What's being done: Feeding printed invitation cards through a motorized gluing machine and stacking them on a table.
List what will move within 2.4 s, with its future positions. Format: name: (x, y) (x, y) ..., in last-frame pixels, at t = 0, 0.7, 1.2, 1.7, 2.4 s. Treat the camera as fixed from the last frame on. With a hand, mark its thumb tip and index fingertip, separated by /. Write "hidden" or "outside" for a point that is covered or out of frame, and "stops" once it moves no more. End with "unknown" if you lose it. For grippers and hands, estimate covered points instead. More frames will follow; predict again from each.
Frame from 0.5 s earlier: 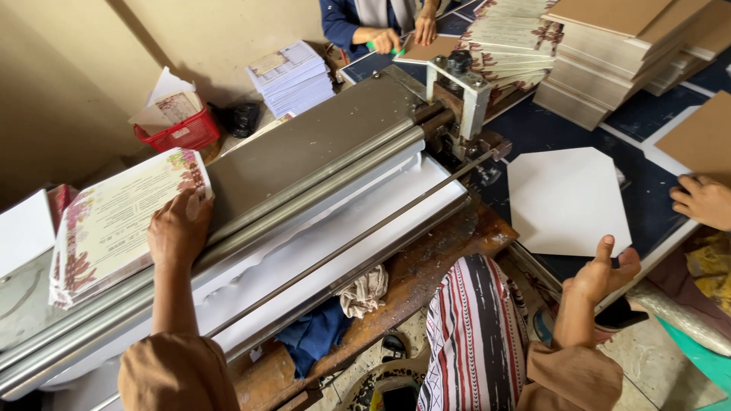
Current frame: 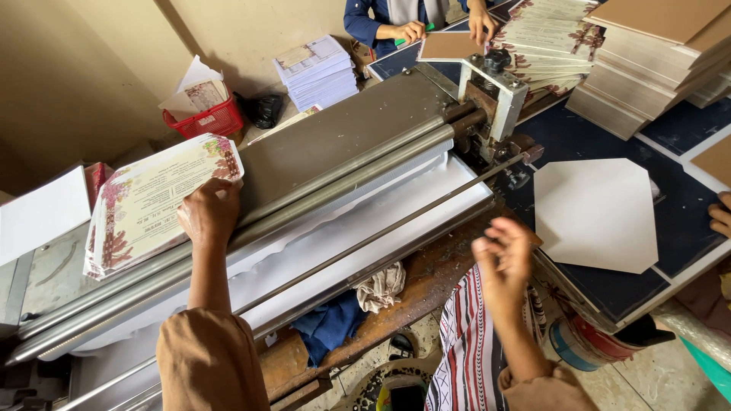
floral printed invitation card: (167, 199) (272, 179) (305, 165) (302, 168) (258, 154)
left hand: (234, 187)/(228, 190) (340, 202)/(336, 171) (378, 193)/(370, 157) (377, 199)/(370, 162) (315, 157)/(296, 162)
right hand: (477, 241)/(498, 221) (414, 274)/(420, 255) (415, 278)/(420, 260) (407, 286)/(413, 270) (407, 285)/(409, 278)

